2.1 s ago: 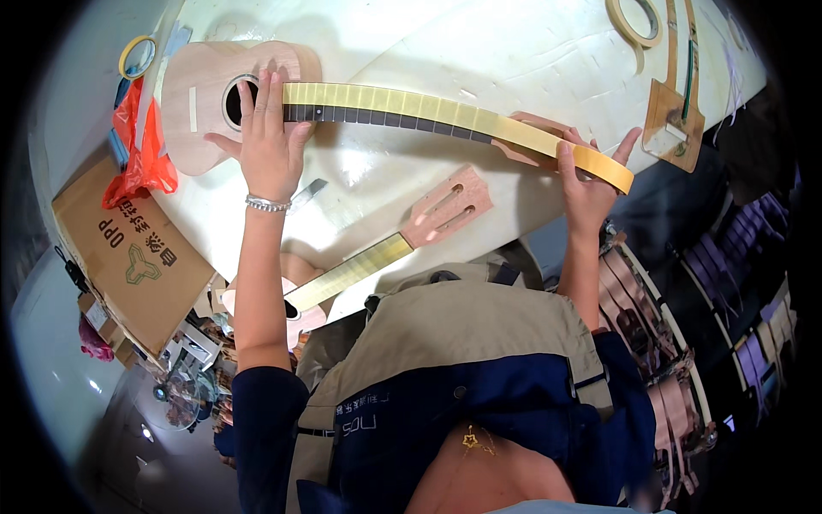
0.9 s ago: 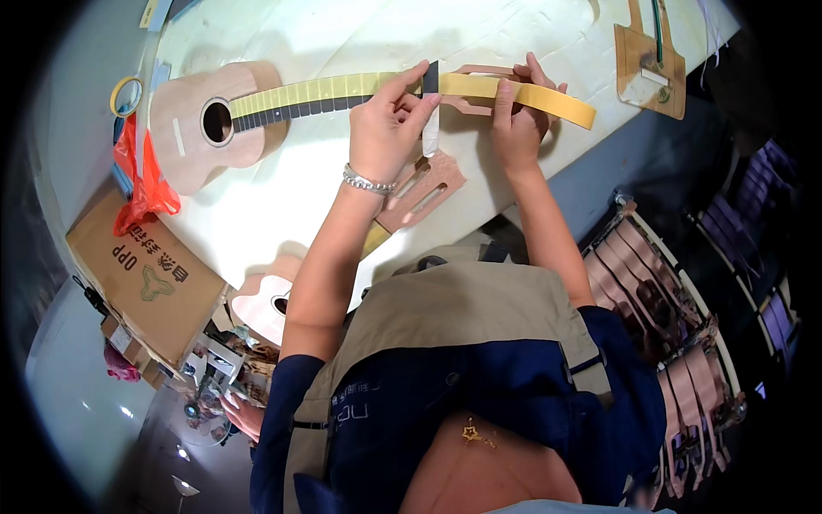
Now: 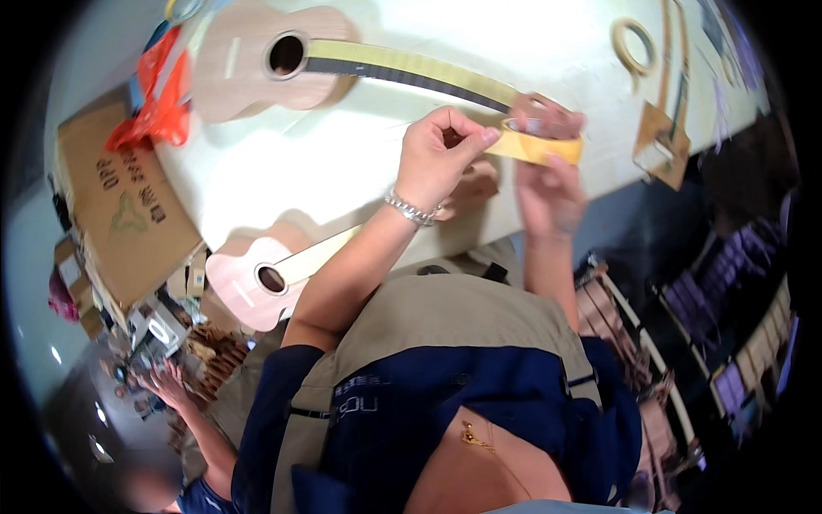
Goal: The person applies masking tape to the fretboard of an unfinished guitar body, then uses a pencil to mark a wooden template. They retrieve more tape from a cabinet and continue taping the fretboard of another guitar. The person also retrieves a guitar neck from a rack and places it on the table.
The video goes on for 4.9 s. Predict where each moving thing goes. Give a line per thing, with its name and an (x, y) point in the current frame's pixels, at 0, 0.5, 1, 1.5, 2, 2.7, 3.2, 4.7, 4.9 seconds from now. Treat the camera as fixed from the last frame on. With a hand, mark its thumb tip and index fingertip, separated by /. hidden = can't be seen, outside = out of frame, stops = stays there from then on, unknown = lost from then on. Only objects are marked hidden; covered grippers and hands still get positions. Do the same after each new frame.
unfinished wooden guitar with taped fretboard: (330, 57) (330, 57) (330, 57) (330, 57) (330, 57) (330, 57) (350, 56) (260, 177) (253, 181)
unfinished wooden guitar with taped fretboard: (298, 266) (298, 266) (298, 266) (298, 266) (298, 266) (298, 266) (298, 266) (292, 251) (288, 189)
yellow masking tape roll: (542, 146) (600, 142) (592, 140) (584, 141) (589, 145) (588, 148) (553, 71) stops
blade with white wrapped handle: (441, 125) (416, 129) (416, 129) (416, 129) (422, 148) (496, 117) (407, 174) stops
left hand: (474, 131)/(466, 124) (313, 59)/(308, 51) (293, 61)/(277, 29) (405, 119)/(379, 55) (417, 140)/(414, 129) (493, 120)/(492, 86) (481, 111)/(485, 76) (129, 357)/(46, 261) (205, 322)/(99, 288)
right hand: (564, 162)/(592, 119) (564, 121)/(618, 112) (559, 124)/(618, 117) (549, 116)/(610, 115) (552, 122)/(584, 106) (525, 136)/(543, 115) (534, 86)/(540, 71) unknown

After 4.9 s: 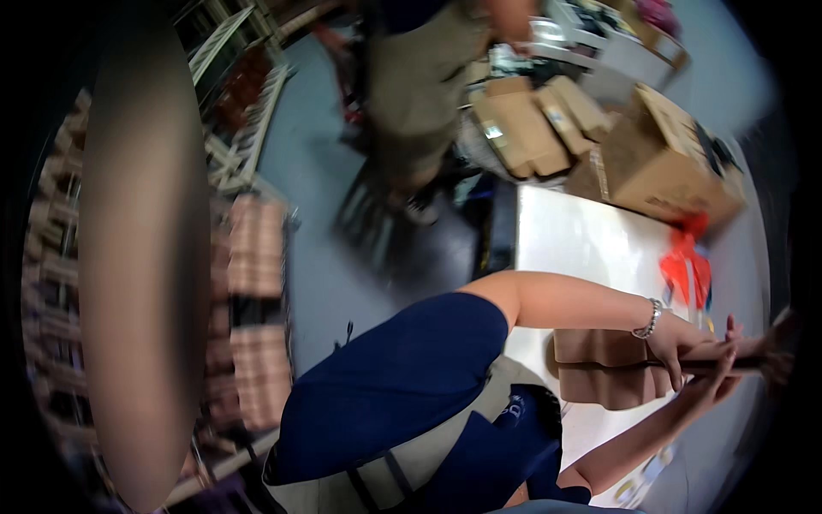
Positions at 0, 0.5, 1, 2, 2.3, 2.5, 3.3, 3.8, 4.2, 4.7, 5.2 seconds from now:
unfinished wooden guitar with taped fretboard: (636, 351) (436, 226) (278, 305) hidden hidden hidden hidden hidden hidden hidden hidden
unfinished wooden guitar with taped fretboard: (629, 385) (469, 254) (303, 327) hidden hidden hidden hidden hidden hidden hidden hidden
unfinished wooden guitar with dark fretboard: hidden hidden hidden hidden hidden hidden (326, 311) (502, 481) (538, 493) (549, 466) (567, 460)
unfinished wooden guitar with dark fretboard: hidden hidden hidden hidden hidden hidden (273, 297) (371, 330) (576, 343) (593, 337) (610, 334)
left hand: (669, 388)/(715, 341) (461, 253)/(427, 211) (290, 310)/(281, 311) (224, 309)/(226, 314) (230, 351)/(228, 356) (236, 356)/(234, 360) (287, 329)/(293, 295) (412, 144)/(440, 134) (672, 328)/(667, 326) (651, 343)/(659, 324) (610, 226)/(611, 222)
right hand: (731, 347)/(733, 330) (535, 175)/(517, 113) (414, 282)/(421, 275) (371, 300)/(385, 301) (363, 313)/(377, 311) (365, 323)/(375, 317) (312, 326)/(312, 299) (503, 452)/(522, 451) (584, 480)/(570, 471) (583, 458)/(577, 451) (608, 455)/(611, 456)

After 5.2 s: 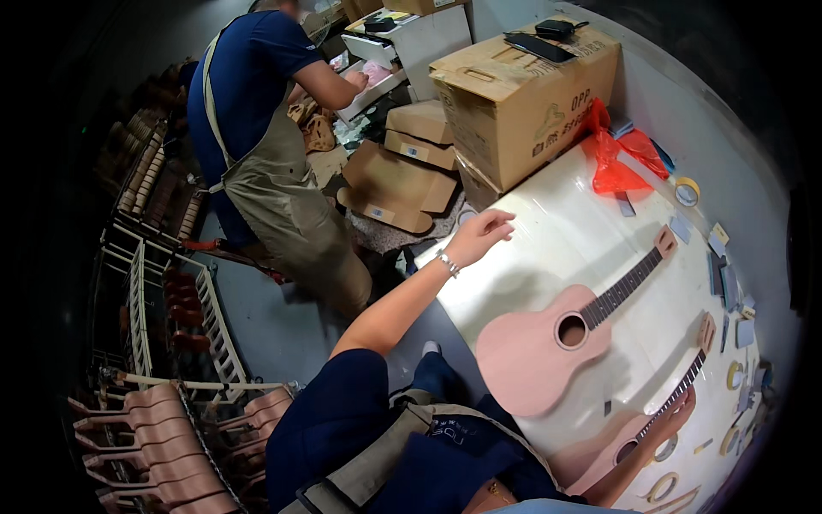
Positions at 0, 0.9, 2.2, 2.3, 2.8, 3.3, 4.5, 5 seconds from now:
unfinished wooden guitar with dark fretboard: (641, 437) (671, 414) stops
white cabinet drawer: hidden (361, 30) (364, 45) (360, 48) (364, 65) stops
left hand: (511, 228)/(513, 219) (393, 175)/(397, 169) (368, 67)/(365, 65) (363, 65)/(359, 61) (339, 65)/(335, 58) (329, 72)/(325, 66) (394, 79)/(386, 75) (384, 74)/(380, 70)
right hand: (683, 394)/(689, 387) (501, 235)/(519, 226) (493, 238)/(505, 224) (502, 238)/(515, 223) (524, 245)/(536, 228) (522, 252)/(534, 234) (514, 251)/(525, 236) (526, 262)/(532, 243)

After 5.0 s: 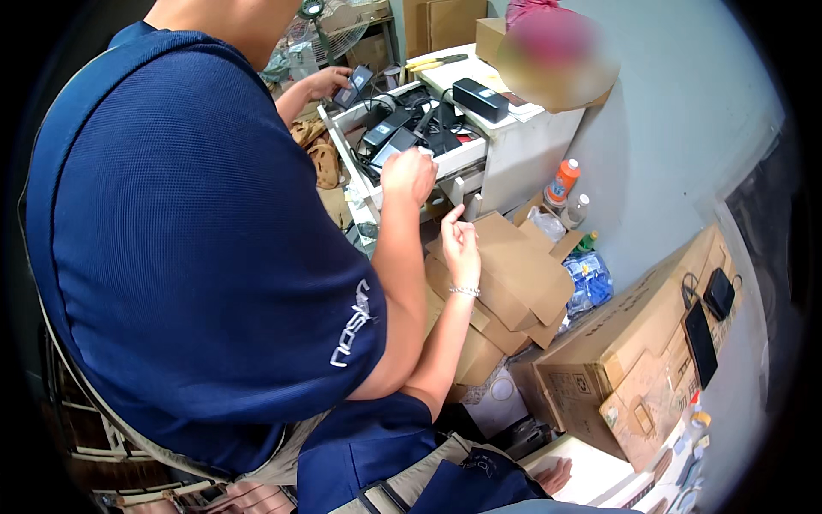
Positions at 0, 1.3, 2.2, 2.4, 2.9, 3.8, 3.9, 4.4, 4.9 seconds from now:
left hand: (469, 223)/(462, 208) (428, 130)/(415, 113) (447, 130)/(433, 112) (450, 128)/(435, 110) (493, 260)/(483, 230) outside outside outside outside

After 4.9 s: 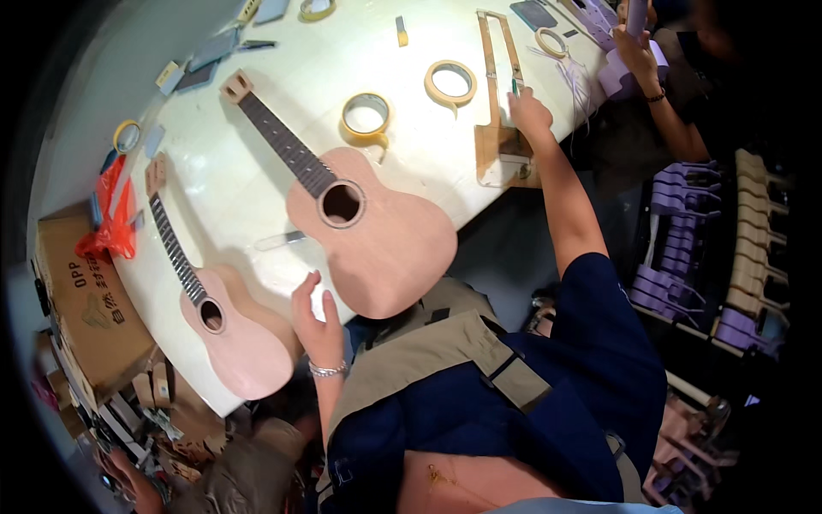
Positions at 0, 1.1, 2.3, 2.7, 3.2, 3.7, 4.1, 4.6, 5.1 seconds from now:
wooden marking template: (506, 139) (339, 226) (354, 252) (360, 235) (212, 327) (204, 327) (214, 338) (218, 357) (224, 354)
green pencil: (515, 87) (367, 210) (390, 225) (430, 185) (257, 284) (231, 301) (243, 313) (269, 344) (274, 323)
left hand: (324, 295)/(315, 278) (409, 297)/(343, 282) (422, 298)/(380, 270) (336, 340)/(287, 320) (286, 377)/(234, 357) (307, 381)/(243, 359) (304, 380)/(247, 358) (306, 378)/(259, 353) (304, 381)/(260, 353)
right hand: (514, 97)/(522, 90) (378, 224)/(363, 200) (393, 226)/(394, 230) (416, 181)/(430, 181) (261, 271)/(269, 271) (253, 302)/(229, 288) (265, 316)/(237, 299) (264, 339)/(253, 329) (265, 336)/(266, 331)

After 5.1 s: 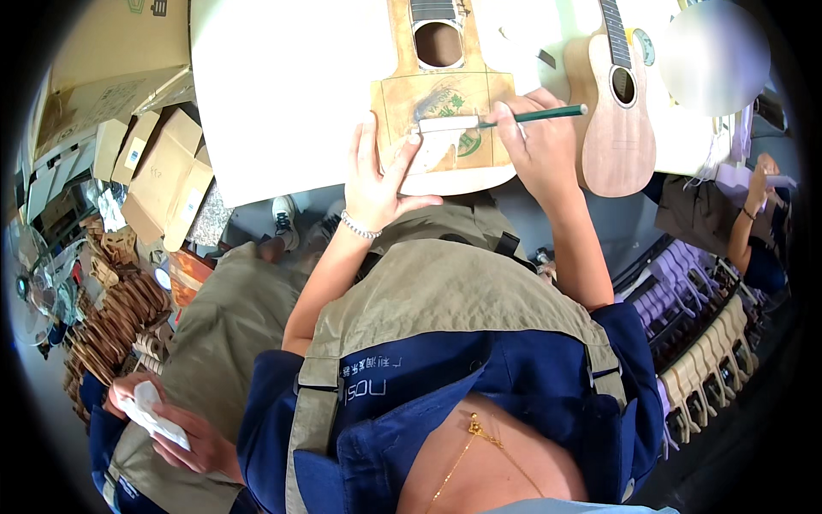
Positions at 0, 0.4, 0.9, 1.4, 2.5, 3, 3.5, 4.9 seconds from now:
blade with white wrapped handle: (533, 49) (533, 49) (533, 49) (533, 49) (533, 49) (533, 49) (533, 49) (624, 159)
wooden marking template: (443, 96) (443, 94) (660, 142) (646, 134) (682, 147) stops
green pencil: (530, 116) (517, 107) (720, 211) (691, 152) (686, 127) stops
cream masking tape roll: (678, 86) (678, 86) (678, 86) (678, 86) (704, 138) (687, 152) (672, 149) (662, 143)
left hand: (441, 201)/(412, 134) (436, 201)/(406, 131) (410, 167)/(330, 109) (589, 151)/(543, 96) (669, 135)/(663, 135) (606, 143)/(596, 143) (591, 137)/(585, 138) (616, 143)/(608, 143)
right hand: (489, 118)/(490, 114) (510, 96)/(523, 101) (704, 180)/(705, 198) (678, 145)/(681, 144) (692, 141)/(700, 132) (662, 134)/(673, 117) (644, 133)/(666, 114) (632, 131)/(652, 113)

